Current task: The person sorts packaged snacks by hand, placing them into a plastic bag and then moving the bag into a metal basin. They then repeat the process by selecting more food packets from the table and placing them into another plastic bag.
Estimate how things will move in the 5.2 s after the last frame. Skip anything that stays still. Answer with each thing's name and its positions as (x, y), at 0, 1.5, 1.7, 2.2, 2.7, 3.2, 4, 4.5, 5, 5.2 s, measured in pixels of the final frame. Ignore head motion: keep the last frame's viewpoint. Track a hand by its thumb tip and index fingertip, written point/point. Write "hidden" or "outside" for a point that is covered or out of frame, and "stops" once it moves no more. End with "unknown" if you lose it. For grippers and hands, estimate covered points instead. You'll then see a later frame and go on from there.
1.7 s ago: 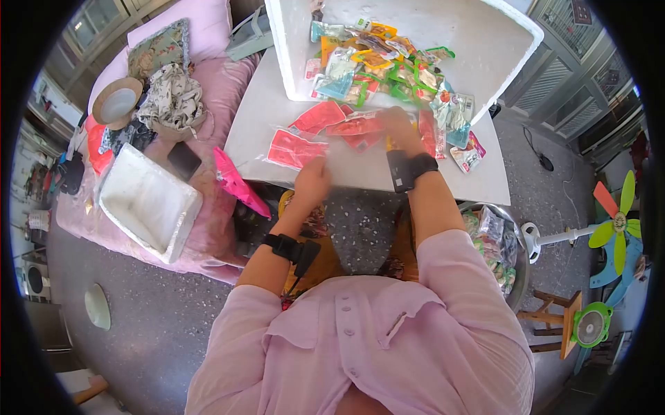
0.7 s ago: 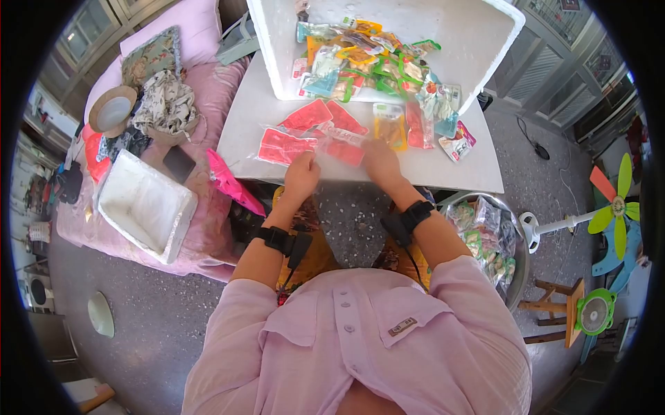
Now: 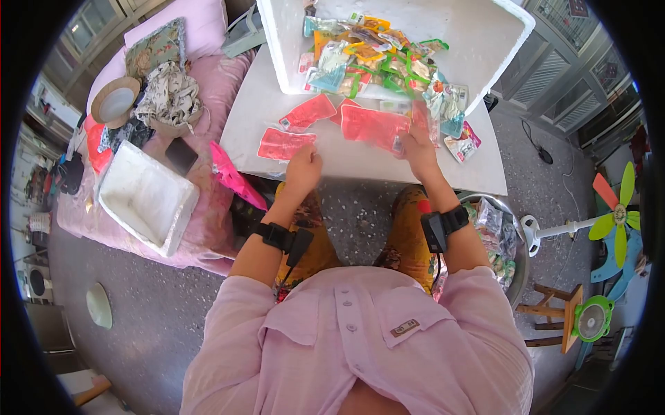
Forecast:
clear plastic zip bag: (286, 147) (280, 153) (278, 153) (281, 155) (287, 154) (288, 156) (285, 159) (325, 177) (306, 207) (311, 199)
red snack packet: (285, 145) (287, 138) (287, 138) (288, 139) (288, 138) (277, 140) (285, 143) (313, 171) (302, 202) (308, 193)
red snack packet: (374, 127) (273, 159) (273, 160) (272, 160) (272, 160) (270, 163) (271, 166) (315, 179) (301, 210) (308, 204)
red snack packet: (342, 111) (349, 115) (345, 118) (353, 155) (328, 157) (321, 158) (282, 153) (330, 177) (317, 205) (324, 200)
left hand: (316, 155)/(314, 153) (318, 160)/(317, 160) (318, 160)/(316, 160) (316, 152)/(315, 152) (323, 154)/(320, 152) (318, 152)/(318, 151) (321, 155)/(319, 153) (304, 142)/(306, 143) (296, 189)/(300, 182) (280, 209)/(286, 184)
right hand: (399, 135)/(397, 138) (360, 127)/(371, 117) (355, 134)/(365, 123) (371, 177)/(372, 159) (329, 162)/(330, 149) (354, 159)/(353, 153) (333, 161)/(332, 153) (356, 160)/(355, 136) (345, 197)/(339, 194) (346, 189)/(341, 184)

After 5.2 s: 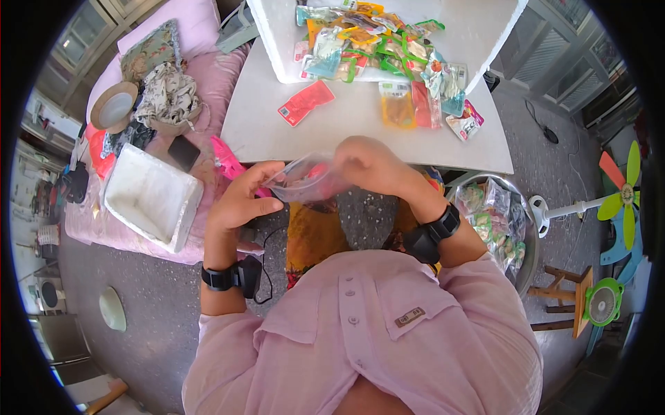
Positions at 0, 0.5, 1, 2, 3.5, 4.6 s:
clear plastic zip bag: (306, 178) (323, 187) (436, 223) (509, 277) stops
red snack packet: (320, 179) (330, 192) hidden hidden hidden hidden
left hand: (280, 194)/(284, 169) (281, 172)/(285, 168) (329, 196)/(333, 189) (353, 206)/(353, 207) (291, 189)/(292, 189) (159, 199)/(160, 201)
right hand: (346, 170)/(340, 165) (371, 175)/(363, 159) (379, 208)/(383, 203) (503, 257)/(503, 258) (435, 189)/(437, 181) (415, 191)/(416, 184)

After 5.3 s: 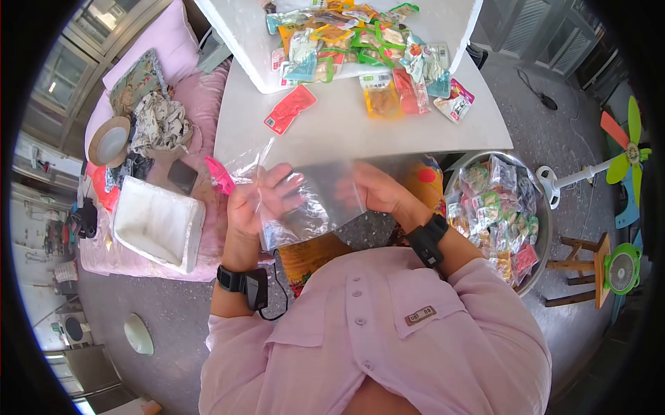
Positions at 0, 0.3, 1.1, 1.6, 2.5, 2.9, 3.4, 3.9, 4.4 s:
red snack packet: (290, 109) (290, 109) (290, 109) (290, 109) (290, 109) (290, 109) (290, 109) (288, 107) (312, 116)
clear plastic zip bag: (306, 202) (303, 198) (292, 199) (294, 200) (291, 203) (291, 203) (261, 181) (251, 144) (256, 145)
left hand: (250, 185)/(265, 168) (249, 188)/(254, 182) (322, 194)/(320, 196) (321, 197)/(322, 199) (310, 198)/(312, 199) (308, 199)/(306, 202) (244, 176)/(244, 177) (267, 155)/(264, 156) (272, 158)/(269, 159)
right hand: (354, 174)/(345, 174) (345, 175)/(343, 176) (328, 203)/(322, 199) (325, 200)/(323, 199) (316, 188)/(315, 193) (315, 190)/(315, 193) (278, 162)/(278, 163) (285, 123)/(283, 113) (297, 139)/(306, 118)

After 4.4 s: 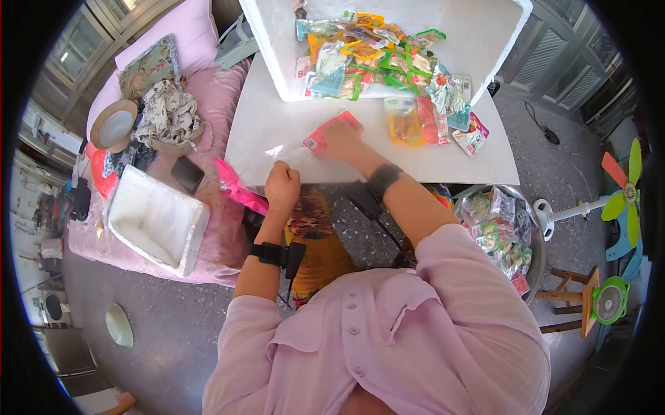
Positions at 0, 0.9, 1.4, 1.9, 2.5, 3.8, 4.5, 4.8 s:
red snack packet: (332, 132) (383, 139) (390, 156) (393, 164) (366, 176) (329, 145) stops
clear plastic zip bag: (275, 155) (301, 157) (319, 157) (331, 162) (335, 173) (327, 151) (325, 152) (321, 151)
left hand: (290, 170)/(286, 171) (332, 159)/(329, 159) (347, 156)/(344, 156) (364, 162)/(359, 162) (375, 172)/(371, 171) (370, 161)/(368, 158) (363, 167)/(357, 163) (362, 167)/(357, 165)
right hand: (318, 155)/(328, 134) (373, 161)/(369, 151) (412, 158)/(408, 149) (409, 168)/(405, 159) (389, 173)/(386, 181) (362, 156)/(355, 155) (439, 136)/(451, 132) (434, 136)/(445, 130)

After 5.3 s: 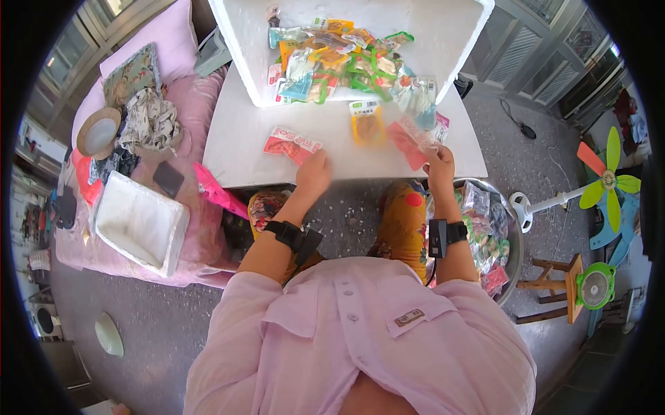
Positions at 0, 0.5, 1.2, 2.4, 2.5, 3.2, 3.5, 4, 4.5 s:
red snack packet: (292, 146) (291, 145) (290, 136) (292, 127) (292, 127) (294, 128) (293, 129) (298, 132) (298, 132)
red snack packet: (412, 141) (360, 168) (294, 159) (282, 148) (282, 147) (282, 149) (282, 152) (289, 155) (289, 155)
red snack packet: hidden hidden hidden (332, 81) (332, 80) (366, 102) (372, 125) (366, 179) (379, 156)
left hand: (327, 160)/(324, 161) (325, 157)/(320, 159) (339, 157)/(335, 158) (326, 159)/(325, 157) (327, 158)/(325, 157) (327, 157)/(325, 156) (326, 149)/(320, 141) (363, 167)/(368, 159) (360, 167)/(356, 159)
right hand: (426, 150)/(426, 148) (383, 161)/(382, 162) (332, 154)/(325, 154) (328, 91)/(329, 89) (329, 85)/(331, 83) (393, 106)/(397, 97) (404, 121)/(407, 113) (400, 153)/(394, 147) (400, 172)/(396, 165)

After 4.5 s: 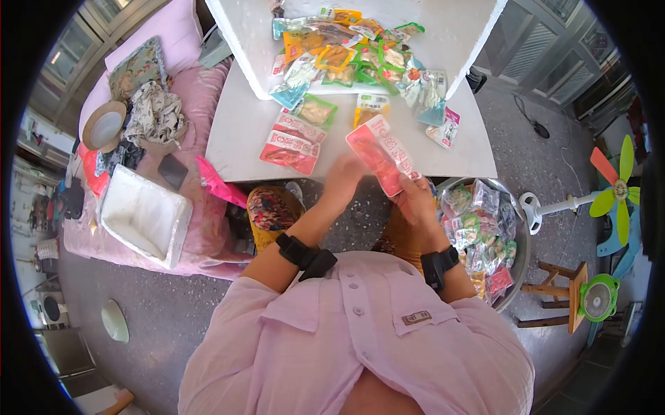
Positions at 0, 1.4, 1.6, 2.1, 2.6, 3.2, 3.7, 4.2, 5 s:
red snack packet: (299, 128) (301, 146) (295, 139) hidden hidden hidden hidden hidden hidden
clear plastic zip bag: (294, 144) (300, 150) (297, 148) (296, 148) (299, 149) (324, 184) (360, 223) (484, 231) (492, 296)
red snack packet: (290, 151) (287, 159) (284, 158) (284, 157) (284, 156) (313, 194) hidden hidden hidden
red snack packet: (381, 155) (314, 139) (304, 144) (299, 141) (307, 142) (341, 195) hidden hidden hidden
left hand: (361, 165)/(358, 157) (340, 167)/(339, 159) (336, 169)/(335, 166) (335, 189)/(334, 172) (312, 169)/(314, 161) (297, 161)/(306, 157) (352, 201)/(358, 200) (347, 210)/(351, 211) (338, 229)/(338, 230)
right hand: (403, 172)/(399, 164) (341, 152)/(337, 148) (339, 160)/(337, 160) (346, 160)/(344, 157) (368, 154)/(371, 143) (368, 166)/(368, 159) (387, 223)/(392, 216) (495, 236)/(495, 235) (495, 299)/(496, 301)

